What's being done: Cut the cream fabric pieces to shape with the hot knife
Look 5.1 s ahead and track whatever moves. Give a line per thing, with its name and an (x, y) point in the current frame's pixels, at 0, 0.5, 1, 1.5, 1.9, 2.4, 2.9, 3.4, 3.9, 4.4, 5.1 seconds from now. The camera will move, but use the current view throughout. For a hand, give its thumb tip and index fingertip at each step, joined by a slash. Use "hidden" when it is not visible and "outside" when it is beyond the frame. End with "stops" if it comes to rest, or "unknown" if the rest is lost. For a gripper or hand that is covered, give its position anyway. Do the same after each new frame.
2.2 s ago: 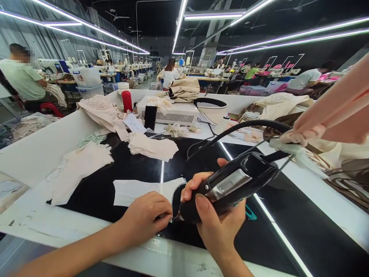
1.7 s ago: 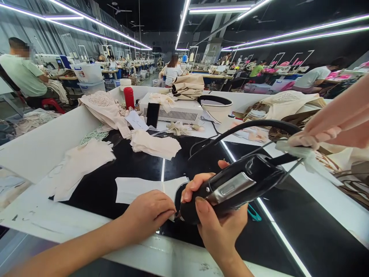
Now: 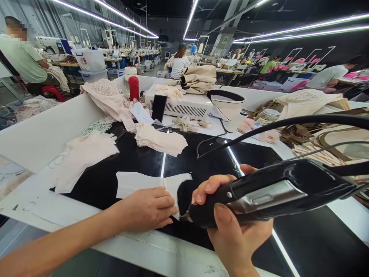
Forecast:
black hot knife: (265, 196) (264, 194) (261, 191) (261, 192) (261, 192) (254, 195) (286, 178) (280, 184) (274, 185) (272, 185) (277, 194)
cream fabric piece: (152, 186) (151, 186) (152, 187) (152, 187) (152, 187) (152, 187) (146, 204) (141, 200) stops
left hand: (173, 225)/(174, 216) (173, 223)/(175, 216) (174, 226)/(177, 217) (174, 226)/(176, 215) (174, 225)/(176, 216) (172, 225)/(177, 216) (175, 233)/(180, 229) (183, 224)/(188, 217) stops
right hand: (215, 200)/(241, 170) (216, 198)/(243, 168) (212, 195)/(242, 168) (213, 195)/(242, 169) (212, 194)/(243, 167) (208, 199)/(236, 171) (237, 176)/(262, 168) (227, 182)/(258, 177) (225, 183)/(252, 179) (224, 184)/(252, 179) (228, 190)/(252, 188)

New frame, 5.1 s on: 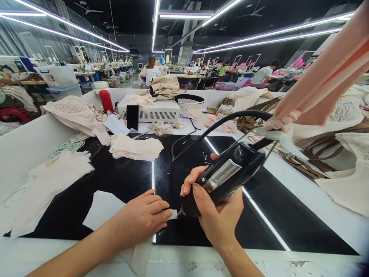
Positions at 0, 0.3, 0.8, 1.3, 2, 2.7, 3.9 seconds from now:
black hot knife: (223, 177) (228, 181) (231, 179) (230, 177) (227, 176) (213, 173) (230, 185)
left hand: (166, 226)/(172, 220) (159, 228)/(165, 224) (159, 228)/(163, 224) (155, 227)/(164, 225) (154, 226)/(166, 226) (157, 230)/(167, 229) (154, 230)/(165, 230)
right hand: (191, 183)/(207, 176) (192, 188)/(217, 166) (200, 186)/(222, 161) (197, 183)/(221, 158) (195, 182)/(219, 158) (184, 181)/(200, 169) (192, 191)/(213, 166)

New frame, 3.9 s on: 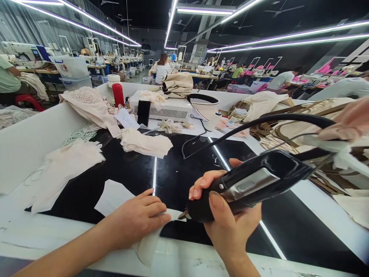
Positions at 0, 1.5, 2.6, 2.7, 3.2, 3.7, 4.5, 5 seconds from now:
black hot knife: (247, 187) (252, 204) (249, 199) (249, 200) (249, 203) (239, 198) (241, 202) (244, 203)
cream fabric piece: (134, 208) (136, 200) (134, 204) (134, 205) (134, 203) (136, 198) stops
left hand: (158, 223)/(169, 224) (144, 215)/(159, 214) (165, 243)/(164, 224) (163, 242)/(164, 224) (149, 225)/(159, 218) (147, 210)/(161, 208) (141, 216)/(158, 212) (157, 230)/(162, 214)
right hand: (206, 189)/(229, 166) (200, 201)/(236, 180) (205, 199)/(236, 177) (203, 198)/(234, 177) (194, 200)/(231, 181) (190, 198)/(227, 180) (188, 202)/(226, 182) (189, 202)/(226, 182)

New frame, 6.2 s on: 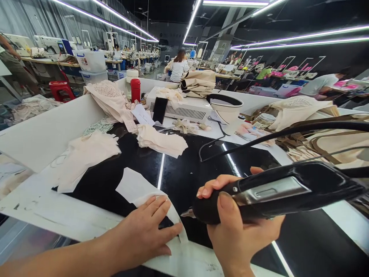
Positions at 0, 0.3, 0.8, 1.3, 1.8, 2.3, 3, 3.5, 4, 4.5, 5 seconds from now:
black hot knife: (270, 194) (258, 192) (251, 186) (241, 174) (235, 176) (234, 171) (226, 168) (252, 168) (263, 184) (258, 190) (264, 193)
cream fabric piece: (148, 195) (146, 195) (146, 195) (147, 195) (148, 194) (148, 194) (148, 194) (158, 199) (161, 202) (159, 195) (159, 196)
left hand: (170, 262)/(181, 229) (165, 261)/(178, 230) (164, 263)/(179, 229) (169, 263)/(182, 229) (172, 248)/(177, 220) (165, 248)/(172, 217) (168, 246)/(173, 217) (138, 198)/(151, 202) (144, 201)/(148, 212) (176, 219)/(176, 221) (172, 217)/(179, 214)
right hand: (216, 186)/(252, 173) (208, 189)/(243, 174) (202, 185)/(233, 177) (199, 176)/(228, 164) (195, 177)/(224, 165) (195, 173)/(224, 159) (189, 171)/(214, 161) (209, 172)/(233, 162) (220, 184)/(245, 166) (215, 189)/(238, 173) (218, 190)/(244, 173)

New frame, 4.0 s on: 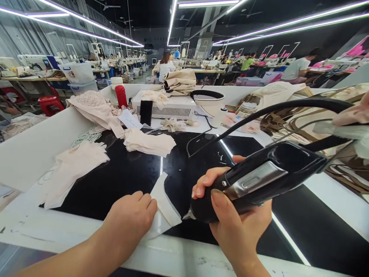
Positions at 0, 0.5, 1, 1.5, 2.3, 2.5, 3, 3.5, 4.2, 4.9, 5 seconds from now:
black hot knife: (255, 182) (250, 190) (257, 193) (258, 191) (246, 184) (244, 184) (238, 180) stops
cream fabric piece: (159, 212) (155, 204) (155, 205) (155, 205) (157, 210) (156, 210) (158, 213) (154, 239) (152, 235) stops
left hand: (139, 213)/(145, 225) (175, 229)/(175, 230) (170, 227)/(178, 222) (165, 230)/(177, 225) (163, 230)/(182, 230) (164, 231)/(182, 231) (166, 232)/(184, 233) (158, 216)/(168, 217) (150, 210)/(164, 210) (159, 228)/(168, 217) (161, 235)/(169, 219)
right hand: (210, 188)/(234, 163) (205, 195)/(229, 172) (208, 195)/(234, 171) (210, 195)/(234, 172) (202, 188)/(228, 166) (201, 187)/(227, 166) (193, 185)/(219, 173) (194, 188)/(219, 168) (194, 188)/(219, 166) (189, 187)/(220, 165) (190, 187)/(220, 165)

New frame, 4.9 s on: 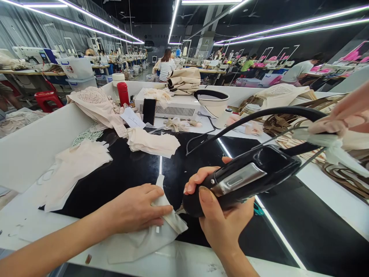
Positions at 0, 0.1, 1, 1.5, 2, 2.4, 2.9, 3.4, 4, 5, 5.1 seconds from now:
black hot knife: (239, 179) (239, 179) (230, 174) (225, 170) (226, 169) (220, 164) (221, 166) (225, 171) (224, 165) (220, 152) (221, 151)
left hand: (161, 223)/(169, 212) (163, 230)/(171, 215) (163, 234)/(173, 219) (164, 238)/(174, 220) (167, 238)/(176, 220) (168, 237)/(175, 220) (157, 199)/(170, 201) (150, 199)/(168, 204) (147, 199)/(167, 206) (154, 195)/(170, 198) (159, 195)/(169, 195)
right hand: (194, 185)/(224, 164) (196, 184)/(224, 164) (191, 179)/(214, 172) (188, 176)/(211, 166) (189, 175)/(212, 168) (186, 170)/(207, 164) (187, 172)/(209, 164) (188, 176)/(210, 169) (189, 170)/(212, 163) (186, 160)/(209, 151) (189, 159)/(212, 147)

